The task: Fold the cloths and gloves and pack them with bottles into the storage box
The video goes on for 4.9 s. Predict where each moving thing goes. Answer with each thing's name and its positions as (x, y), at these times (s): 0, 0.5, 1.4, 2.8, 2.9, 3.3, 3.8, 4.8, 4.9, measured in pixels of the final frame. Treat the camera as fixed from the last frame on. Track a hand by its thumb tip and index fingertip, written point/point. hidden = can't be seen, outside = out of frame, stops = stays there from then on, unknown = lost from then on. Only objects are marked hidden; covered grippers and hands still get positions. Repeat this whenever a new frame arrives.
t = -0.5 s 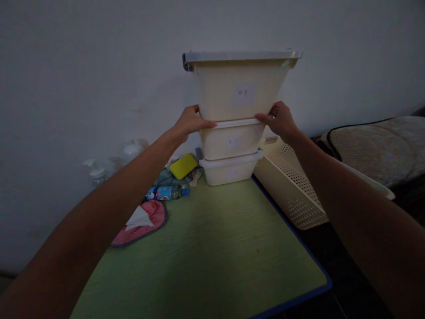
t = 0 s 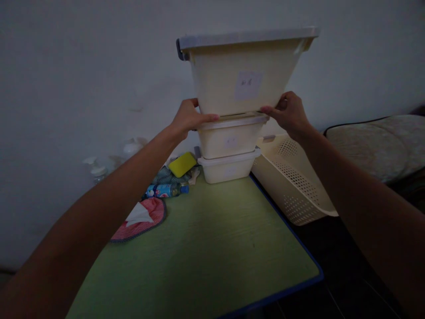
cream storage box with gray latches: (243, 80) (258, 87) (246, 197) (230, 221) stops
white box lid with gray handle: (247, 37) (266, 30) (246, 148) (229, 187) stops
left hand: (220, 118)/(211, 107) (220, 135)/(212, 114) (209, 212)/(201, 188) (206, 236)/(199, 220) (206, 236)/(199, 219) (206, 237)/(200, 218) (206, 235)/(200, 210) (176, 206)/(173, 192) (171, 197)/(169, 184)

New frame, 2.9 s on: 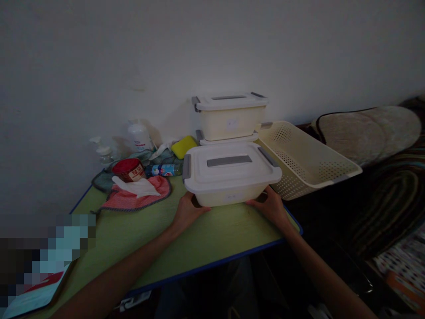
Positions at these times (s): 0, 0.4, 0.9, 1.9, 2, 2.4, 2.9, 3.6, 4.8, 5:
left hand: (209, 206)/(202, 193) (209, 206)/(203, 192) (208, 205)/(203, 185) (182, 180)/(179, 169) (178, 172)/(175, 161) (198, 160)/(192, 147) (198, 165)/(190, 148) (195, 164)/(190, 148) (185, 163)/(183, 153) (184, 162)/(185, 155)
right hand: (247, 200)/(253, 187) (246, 200)/(253, 187) (245, 199)/(252, 186) (268, 181)/(273, 171) (273, 171)/(277, 162) (257, 148)/(255, 142) (257, 154)/(251, 142) (258, 155)/(252, 143) (263, 155)/(256, 148) (261, 154)/(257, 148)

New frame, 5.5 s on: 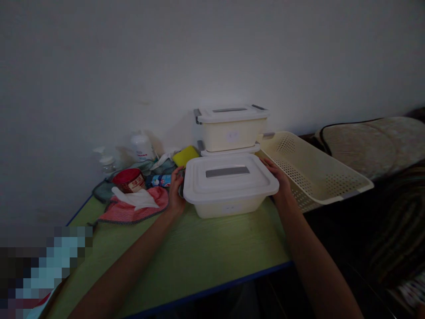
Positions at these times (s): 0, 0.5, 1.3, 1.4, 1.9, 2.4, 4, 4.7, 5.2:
white box lid with gray handle: (228, 175) (228, 175) (228, 175) (228, 175) (228, 175) (228, 176) (240, 113) (236, 112) (234, 112)
left hand: (183, 176)/(182, 168) (183, 177)/(178, 168) (184, 177)/(186, 176) (184, 177)/(186, 176) (184, 189)/(188, 177) (196, 199)/(190, 174) unknown
right hand: (262, 166)/(264, 160) (262, 166)/(265, 164) (261, 167)/(261, 165) (264, 167)/(262, 166) (266, 186)/(259, 167) (265, 196)/(259, 165) (289, 132)/(278, 105) (269, 118)/(262, 108) (264, 114)/(262, 109)

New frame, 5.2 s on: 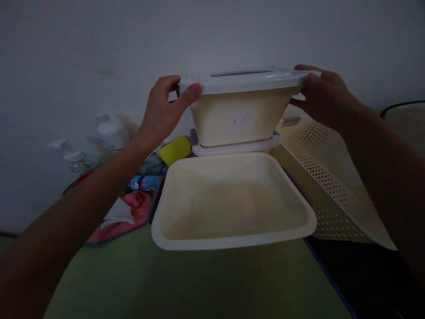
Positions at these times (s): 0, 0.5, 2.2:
left hand: (196, 87)/(189, 88) (200, 83)/(192, 80) (142, 193)/(165, 169)
right hand: (304, 79)/(296, 72) (297, 77)/(292, 79) (317, 162)/(280, 167)

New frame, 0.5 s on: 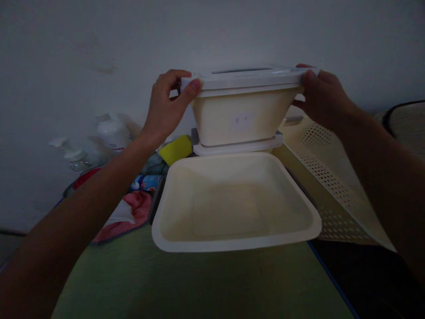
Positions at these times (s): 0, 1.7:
left hand: (201, 80)/(194, 78) (142, 193)/(166, 168)
right hand: (302, 75)/(296, 76) (322, 163)/(283, 167)

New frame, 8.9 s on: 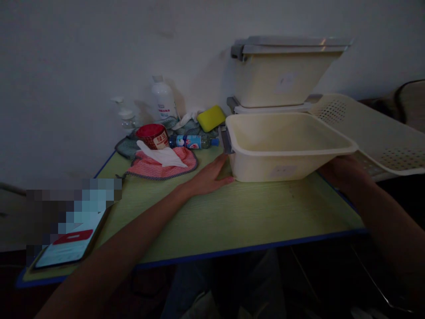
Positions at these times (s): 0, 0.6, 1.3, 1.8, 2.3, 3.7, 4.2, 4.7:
white glove: (163, 156) (163, 156) (163, 156) (163, 156) (166, 163) (116, 124) (103, 156) (139, 152)
left hand: (236, 180)/(232, 154) (220, 172)/(220, 163) (166, 148)/(135, 128) (177, 153)/(152, 133) (173, 151)/(163, 144) (152, 137)/(149, 132) (117, 125)/(128, 121) unknown

